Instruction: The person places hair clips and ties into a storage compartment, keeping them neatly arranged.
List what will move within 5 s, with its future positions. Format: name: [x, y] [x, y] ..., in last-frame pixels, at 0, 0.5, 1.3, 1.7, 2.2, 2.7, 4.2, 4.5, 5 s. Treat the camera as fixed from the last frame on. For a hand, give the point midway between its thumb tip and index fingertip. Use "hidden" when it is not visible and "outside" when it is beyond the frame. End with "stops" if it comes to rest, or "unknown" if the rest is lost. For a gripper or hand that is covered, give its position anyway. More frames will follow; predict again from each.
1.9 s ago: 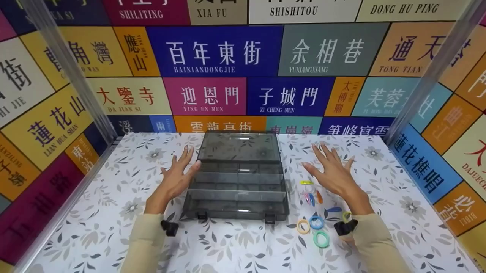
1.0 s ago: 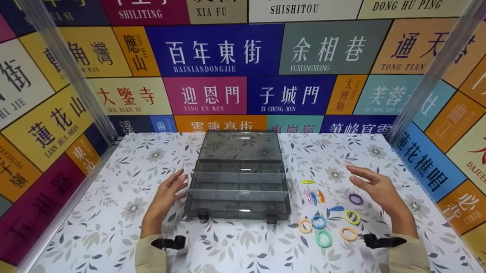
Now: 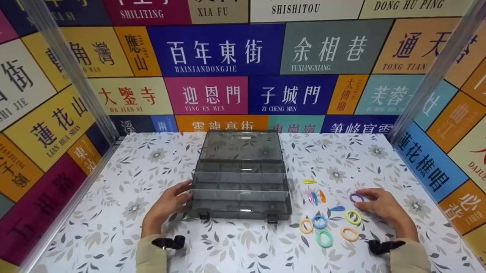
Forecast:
purple hair tie: [357, 198] [354, 195] [335, 178] [315, 173] [282, 161] [251, 154] [209, 165] [208, 169] [207, 177]
right hand: [358, 195] [356, 192] [338, 175] [317, 168] [285, 158] [256, 152] [213, 163] [209, 162] [213, 157]

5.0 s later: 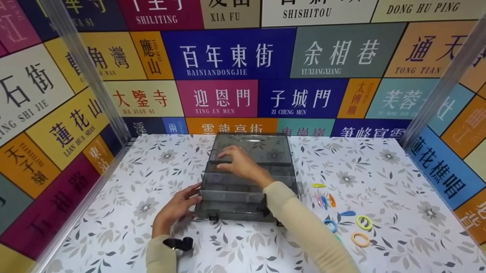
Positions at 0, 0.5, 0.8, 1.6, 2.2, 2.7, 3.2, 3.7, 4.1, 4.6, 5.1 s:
yellow-green hair tie: [364, 222] [364, 222] [364, 222] [364, 222] [364, 222] [364, 222] [364, 223] [364, 221] [361, 204] [337, 178] [300, 165]
right hand: [222, 159] [250, 164] [266, 169] [321, 186] [358, 195] [367, 209] [368, 219] [366, 218] [362, 202] [339, 176] [303, 164]

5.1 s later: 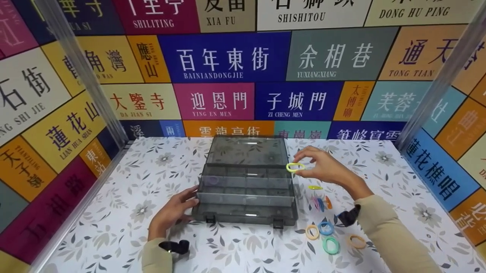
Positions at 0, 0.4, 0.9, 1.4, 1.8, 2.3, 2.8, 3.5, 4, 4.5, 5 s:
yellow-green hair tie: [295, 167] [271, 161] [245, 156] [230, 160] [225, 165] [226, 170] [226, 180] stops
right hand: [298, 165] [274, 159] [250, 154] [235, 157] [230, 163] [230, 169] [229, 171] [236, 167] [260, 170] [296, 175] [319, 190]

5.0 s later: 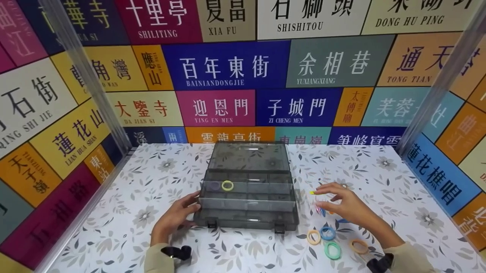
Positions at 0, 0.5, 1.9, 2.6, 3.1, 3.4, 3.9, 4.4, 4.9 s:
orange hair tie: [359, 246] [359, 246] [359, 245] [354, 237] [340, 219] [327, 203] [293, 178] [269, 171] [255, 168]
right hand: [320, 195] [340, 209] [359, 239] [354, 235] [340, 215] [327, 199] [295, 177] [271, 170] [258, 166]

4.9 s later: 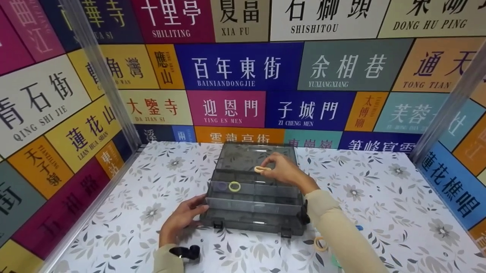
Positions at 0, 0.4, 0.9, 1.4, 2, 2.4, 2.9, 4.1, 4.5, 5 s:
orange hair tie: [263, 170] [255, 169] [250, 176] [248, 178] [247, 186] stops
right hand: [266, 168] [259, 168] [254, 174] [252, 176] [256, 169] [271, 176] [296, 192] [327, 233] [323, 238] [323, 239]

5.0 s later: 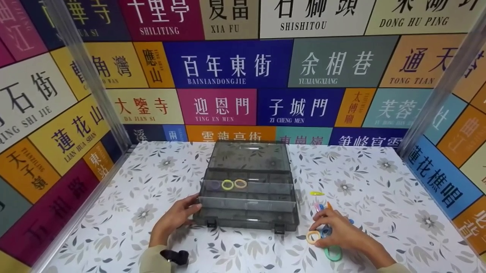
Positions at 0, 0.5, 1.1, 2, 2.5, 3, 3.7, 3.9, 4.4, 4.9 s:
orange hair tie: [313, 237] [310, 236] [309, 239] [295, 199] [273, 179] [259, 174] [250, 171] [251, 173] [253, 176] [253, 176]
right hand: [316, 234] [313, 233] [314, 236] [300, 198] [278, 178] [264, 172] [255, 171] [257, 172] stops

